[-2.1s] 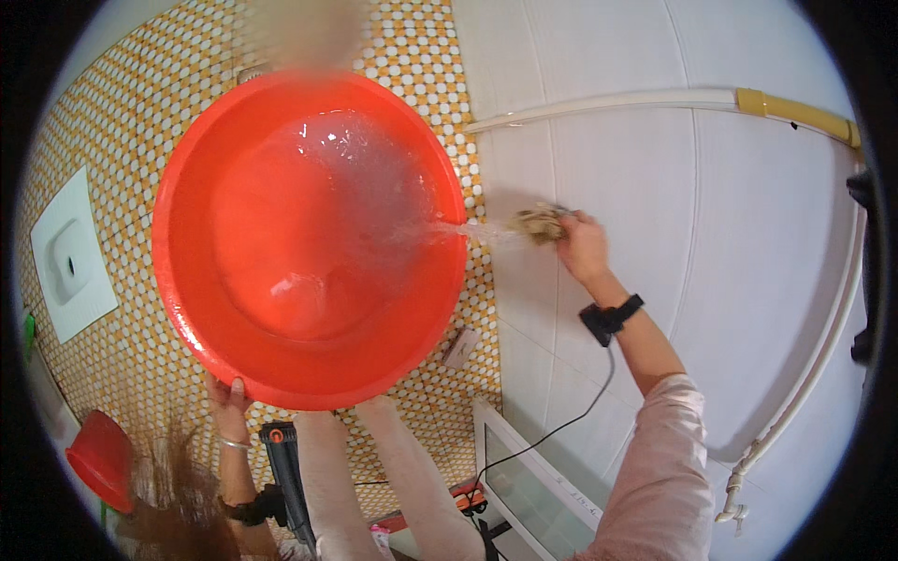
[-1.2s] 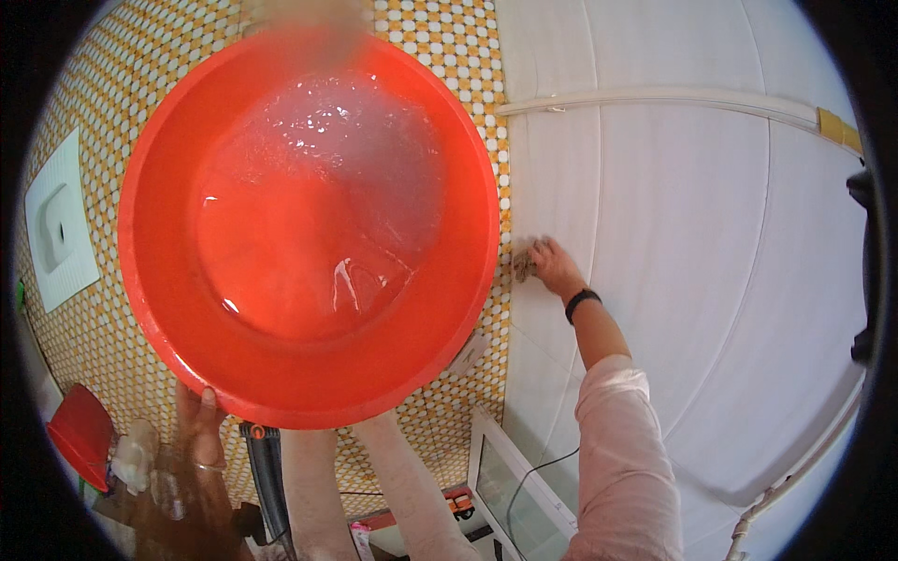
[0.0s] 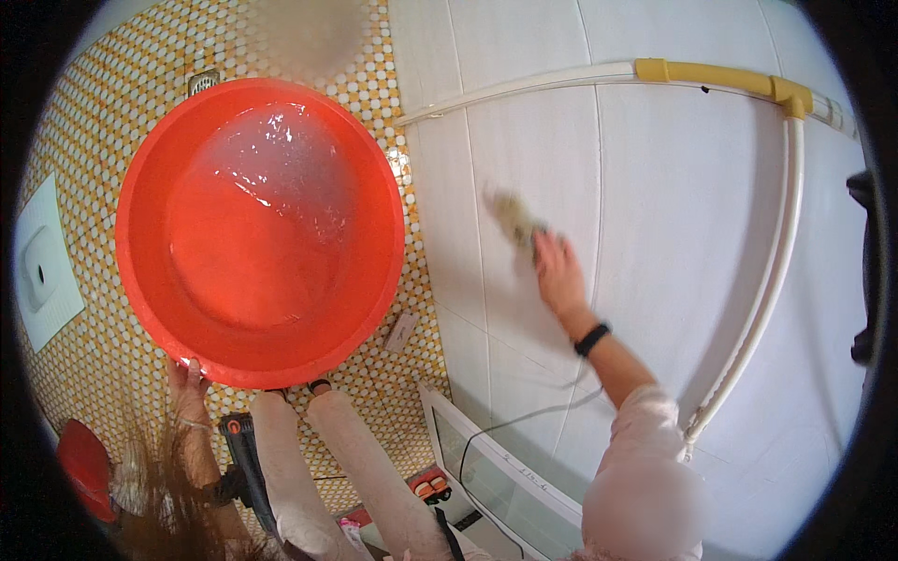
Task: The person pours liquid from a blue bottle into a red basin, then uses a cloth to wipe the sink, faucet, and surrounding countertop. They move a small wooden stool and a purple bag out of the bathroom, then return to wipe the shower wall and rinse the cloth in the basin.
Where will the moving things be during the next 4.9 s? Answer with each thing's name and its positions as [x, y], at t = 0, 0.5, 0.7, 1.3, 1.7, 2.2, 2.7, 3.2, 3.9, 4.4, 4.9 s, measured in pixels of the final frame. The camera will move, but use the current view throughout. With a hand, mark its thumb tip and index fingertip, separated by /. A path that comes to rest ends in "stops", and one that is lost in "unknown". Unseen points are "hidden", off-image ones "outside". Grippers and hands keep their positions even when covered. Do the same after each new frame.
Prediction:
large red plastic basin: [261, 234] [261, 228] [259, 228] [266, 222] [282, 170] [248, 86] [242, 97] [234, 116] [226, 118] stops
olive-beige cleaning cloth: [514, 219] [592, 225] [612, 110] [437, 249] [364, 258] [315, 194] [323, 82] [335, 67] [425, 77] [442, 104] outside
left hand: [190, 359]/[174, 344] [198, 349]/[183, 331] [200, 351]/[184, 332] [224, 343]/[208, 330] [209, 278]/[200, 271] [144, 172]/[137, 161] [127, 203]/[122, 186] [114, 226]/[108, 219] [109, 229]/[106, 222] [116, 230]/[111, 225] [113, 238]/[107, 233]
right hand: [540, 263]/[540, 241] [615, 261]/[617, 250] [628, 158]/[631, 136] [466, 275]/[460, 257] [367, 267]/[358, 263] [318, 179]/[321, 191] [308, 119]/[311, 98] [344, 65]/[343, 68] [435, 71]/[429, 75] [451, 105]/[452, 110] outside

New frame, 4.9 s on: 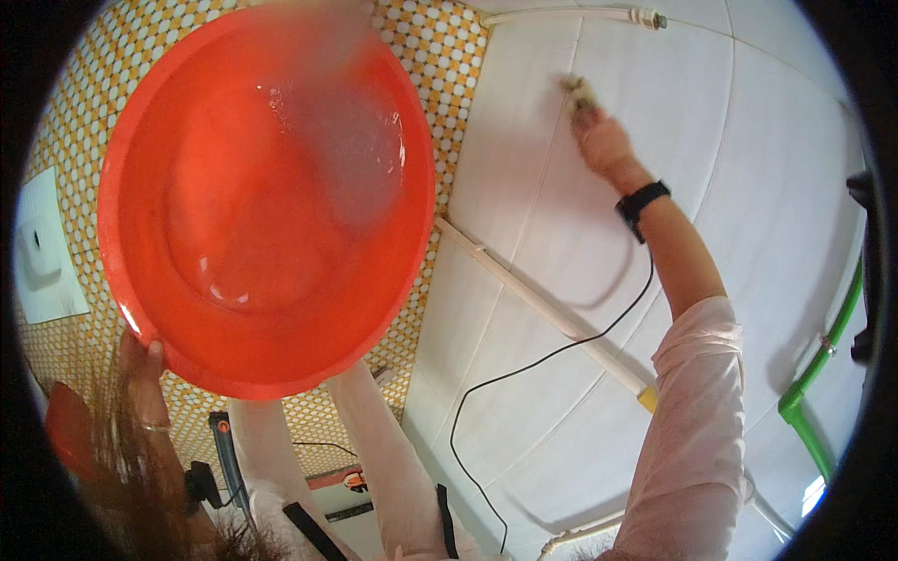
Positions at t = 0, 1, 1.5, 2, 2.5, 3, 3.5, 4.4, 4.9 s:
large red plastic basin: [267, 203] [265, 202] [268, 181] [273, 176] [271, 168] [273, 167] [281, 186] [273, 186] [285, 181]
olive-beige cleaning cloth: [578, 97] [473, 161] [537, 30] [457, 158] [526, 24] [503, 37] [603, 44] [348, 159] [611, 8]
left hand: [149, 345]/[134, 322] [157, 353]/[140, 328] [153, 345]/[137, 321] [156, 334]/[140, 312] [164, 332]/[148, 312] [166, 339]/[149, 320] [163, 332]/[148, 311] [181, 360]/[162, 335] [179, 359]/[154, 323]
right hand: [579, 135]/[577, 126] [475, 173]/[470, 156] [536, 47]/[535, 35] [463, 178]/[463, 166] [520, 35]/[529, 28] [499, 63]/[506, 44] [607, 50]/[618, 33] [342, 156]/[353, 133] [606, 41]/[609, 15]

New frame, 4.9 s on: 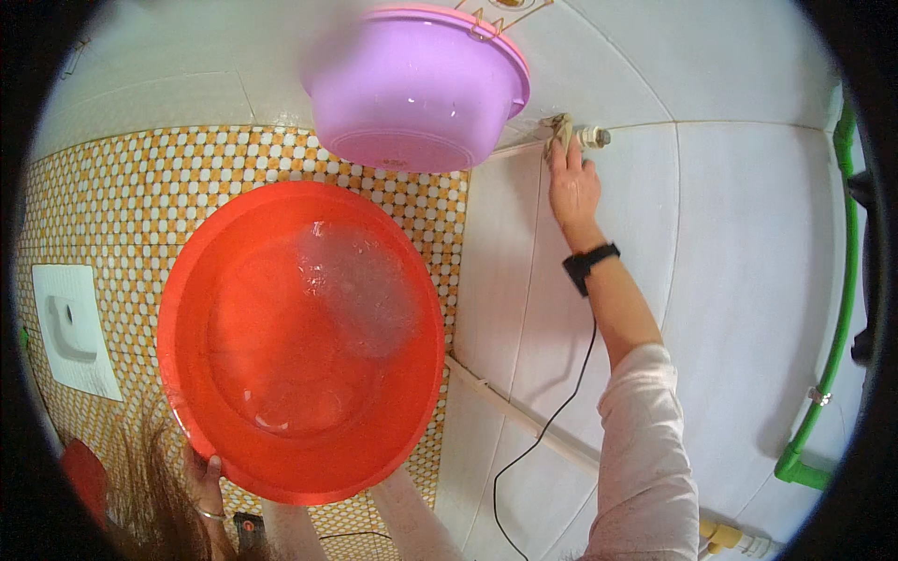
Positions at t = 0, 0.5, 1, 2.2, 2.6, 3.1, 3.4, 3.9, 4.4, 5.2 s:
large red plastic basin: [300, 342] [298, 343] [296, 344] [320, 348] [306, 347] [306, 317] stops
olive-beige cleaning cloth: [560, 135] [472, 183] [368, 298] [291, 179] [366, 266] [322, 280] [275, 293] [247, 364] [294, 275] [253, 334]
left hand: [215, 464]/[193, 433] [217, 459]/[200, 438] [220, 464]/[202, 440] [250, 461]/[238, 447] [236, 459]/[223, 440] [210, 403]/[198, 386] [209, 386]/[182, 362] [230, 347]/[252, 340] [207, 337]/[216, 332] [225, 320]/[241, 316]
right hand: [562, 170]/[559, 143] [478, 192]/[476, 180] [378, 299]/[378, 280] [293, 181]/[292, 173] [349, 277]/[356, 266] [359, 273]/[369, 258] [267, 293]/[266, 291] [223, 393]/[224, 382] [333, 242]/[348, 239] [258, 310]/[268, 306]

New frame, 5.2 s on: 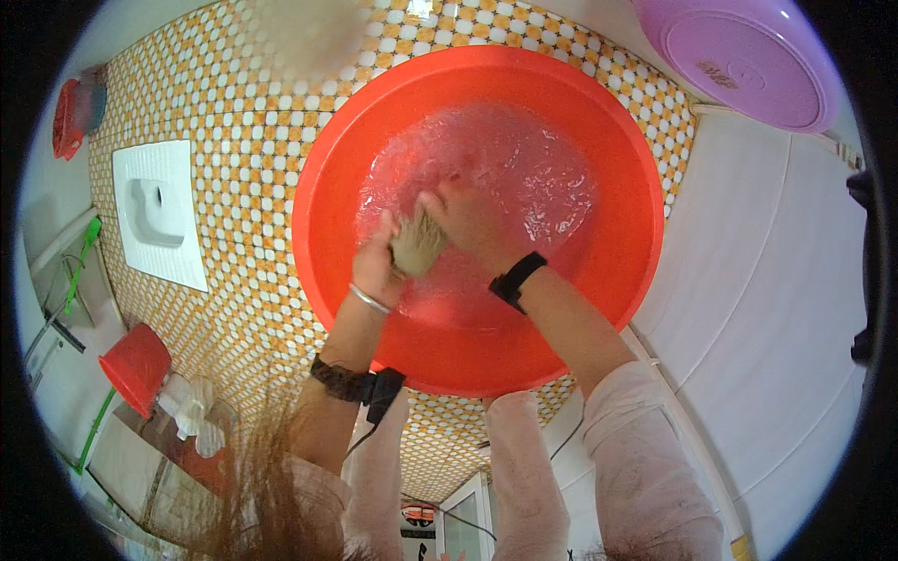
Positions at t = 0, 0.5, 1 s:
olive-beige cleaning cloth: [417, 240] [401, 242] [398, 470]
left hand: [382, 215]/[404, 213] [370, 259]/[394, 256] [378, 453]/[418, 421]
right hand: [433, 210]/[445, 207] [402, 251]/[404, 240] [406, 451]/[400, 417]

